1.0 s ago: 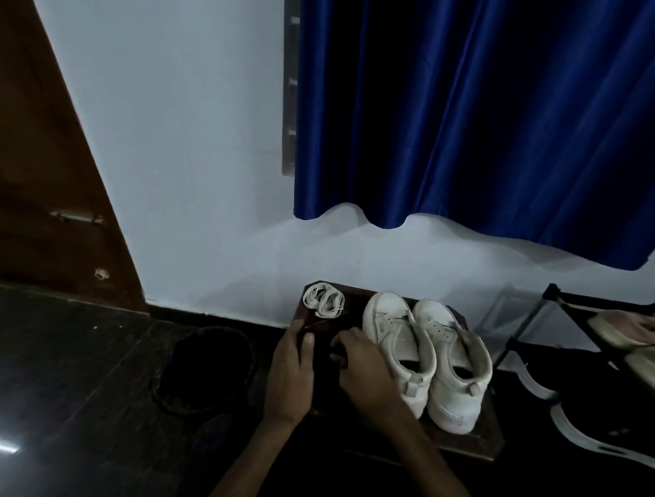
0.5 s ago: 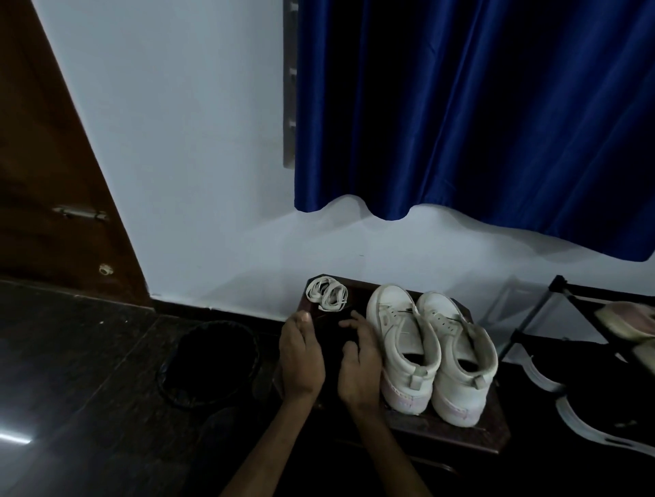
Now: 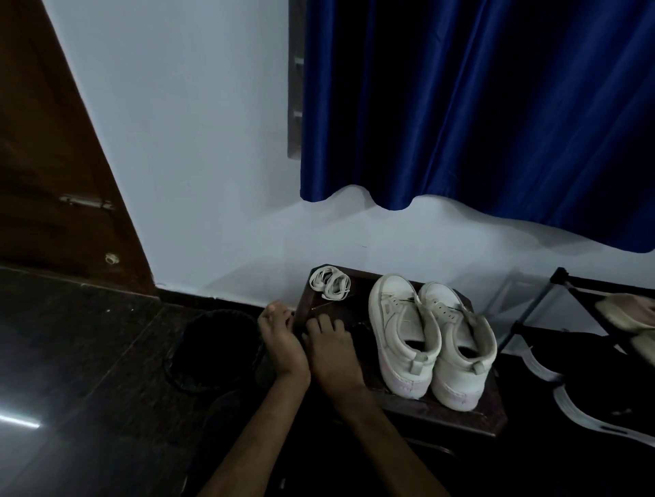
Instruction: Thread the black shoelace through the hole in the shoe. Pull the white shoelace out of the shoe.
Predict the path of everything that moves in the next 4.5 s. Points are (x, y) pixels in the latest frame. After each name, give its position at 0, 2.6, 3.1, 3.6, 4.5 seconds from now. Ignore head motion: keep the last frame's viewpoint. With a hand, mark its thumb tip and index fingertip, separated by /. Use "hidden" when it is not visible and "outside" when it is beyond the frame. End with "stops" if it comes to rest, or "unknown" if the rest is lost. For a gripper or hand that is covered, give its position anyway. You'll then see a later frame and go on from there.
white shoelace: (321, 278) (321, 278) (321, 278) (344, 270) (394, 253)
left hand: (275, 307)/(282, 303) (163, 350)/(187, 367) (234, 320)/(242, 331) (302, 262)/(280, 294) (342, 331)/(328, 315)

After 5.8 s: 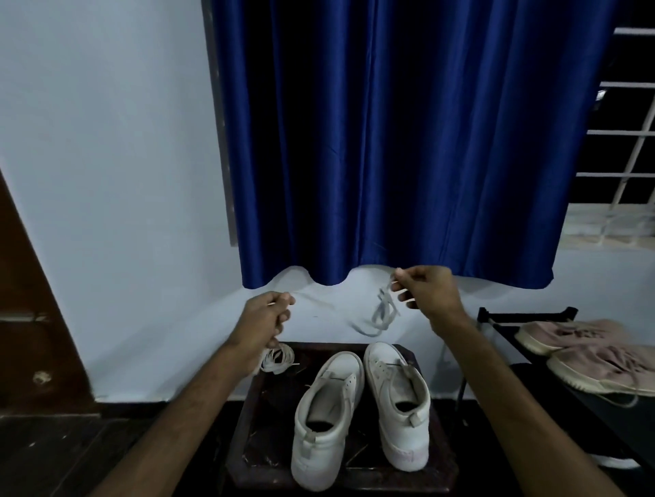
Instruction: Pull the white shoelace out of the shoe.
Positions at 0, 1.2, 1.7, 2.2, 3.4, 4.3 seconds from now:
white shoelace: (381, 314) (283, 336) (312, 376) (262, 391) (268, 388) (260, 392)
white sneaker: (326, 415) (326, 415) (326, 415) (325, 424) (323, 429) (323, 430)
left hand: (286, 296)/(297, 304) (274, 253)/(280, 257) (255, 369)/(248, 372) (357, 371)/(345, 377) (345, 379)/(350, 371) (329, 367)/(330, 374)
right hand: (399, 269)/(394, 279) (333, 301)/(330, 314) (393, 282)/(385, 284) (361, 343)/(360, 340) (361, 378)/(358, 368) (338, 366)/(338, 365)

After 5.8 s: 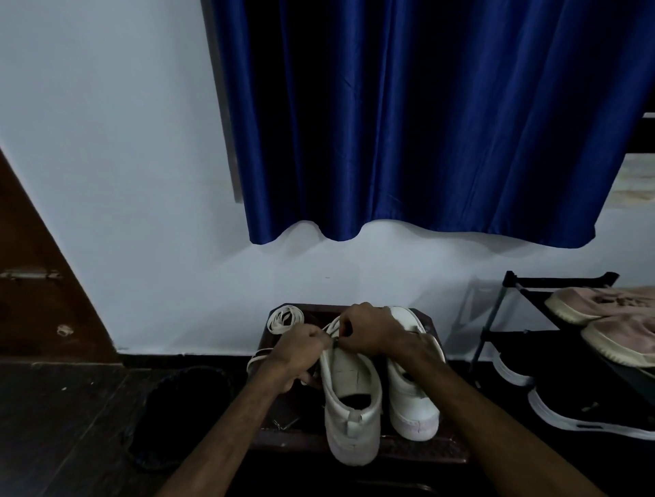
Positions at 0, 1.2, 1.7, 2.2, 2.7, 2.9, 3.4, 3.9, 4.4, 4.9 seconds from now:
white shoelace: (262, 356) (313, 368) (269, 345) (280, 342) (314, 357) (296, 342) (308, 357) (290, 342) (301, 346) (303, 302)
left hand: (325, 340)/(330, 352) (320, 339)/(321, 348) (352, 341)/(344, 339) (364, 353)/(335, 344) (311, 329)/(317, 336) (273, 306)/(275, 306) (308, 333)/(298, 346) (244, 261)/(253, 282) (263, 281)/(272, 305) (267, 287)/(275, 309)
right hand: (339, 341)/(347, 339) (353, 352)/(346, 324) (367, 336)/(368, 339) (368, 364)/(377, 344) (354, 354)/(358, 332) (354, 357)/(356, 330) (355, 360)/(358, 331) (355, 359)/(358, 331) (323, 330)/(335, 318) (378, 229)/(370, 227)

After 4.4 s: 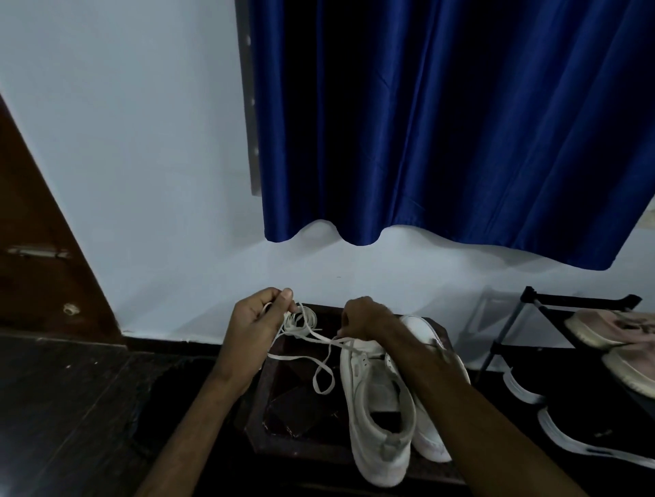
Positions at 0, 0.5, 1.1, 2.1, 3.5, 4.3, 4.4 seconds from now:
white shoelace: (317, 354) (324, 309) (361, 334) (339, 334) (351, 124) (305, 381) (299, 373)
left hand: (287, 288)/(296, 313) (290, 294)/(297, 316) (365, 354)/(352, 348) (294, 264)/(299, 264) outside (390, 367)/(377, 354) (385, 370)/(379, 359)
right hand: (337, 335)/(349, 323) (404, 238)/(396, 236) (381, 336)/(384, 336) (389, 316)/(393, 320) outside (399, 354)/(400, 344) (403, 352)/(405, 342)

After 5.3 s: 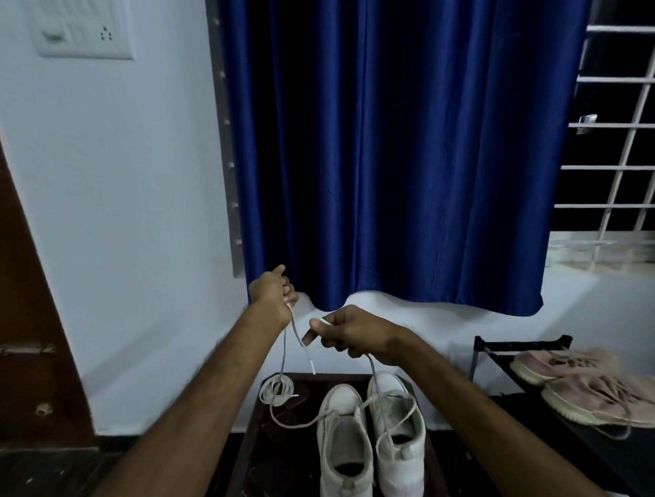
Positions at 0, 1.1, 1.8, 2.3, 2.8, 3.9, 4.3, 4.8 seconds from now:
white shoelace: (302, 422) (299, 374) (290, 241) (302, 210) (285, 455) (298, 455) (290, 256) (342, 180)
left hand: (279, 285)/(287, 269) (318, 283)/(331, 293) (288, 95)/(305, 96) (307, 30)/(333, 51) (317, 315)/(318, 323) (319, 367)/(322, 378) (305, 136)/(313, 132) outside
right hand: (310, 317)/(306, 341) (317, 291)/(322, 291) (346, 80)/(339, 99) (351, 51)/(340, 73) (356, 348)/(363, 347) (367, 354)/(359, 358) (345, 132)/(340, 132) (361, 33)/(357, 28)

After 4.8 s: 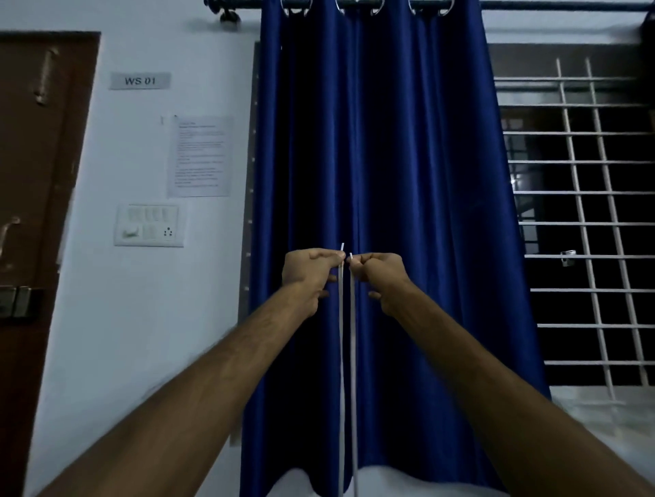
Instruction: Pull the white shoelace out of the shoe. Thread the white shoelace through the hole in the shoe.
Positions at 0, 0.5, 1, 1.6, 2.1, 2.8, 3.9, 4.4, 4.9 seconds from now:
white shoelace: (342, 374) outside outside outside (311, 397) (337, 368) outside outside outside
left hand: (344, 254)/(344, 254) (297, 336)/(303, 341) outside outside (312, 273)/(320, 277) (330, 255)/(329, 252) outside outside outside
right hand: (352, 267)/(349, 266) (371, 356)/(359, 352) outside outside (348, 268)/(340, 273) (345, 257)/(339, 254) outside outside outside

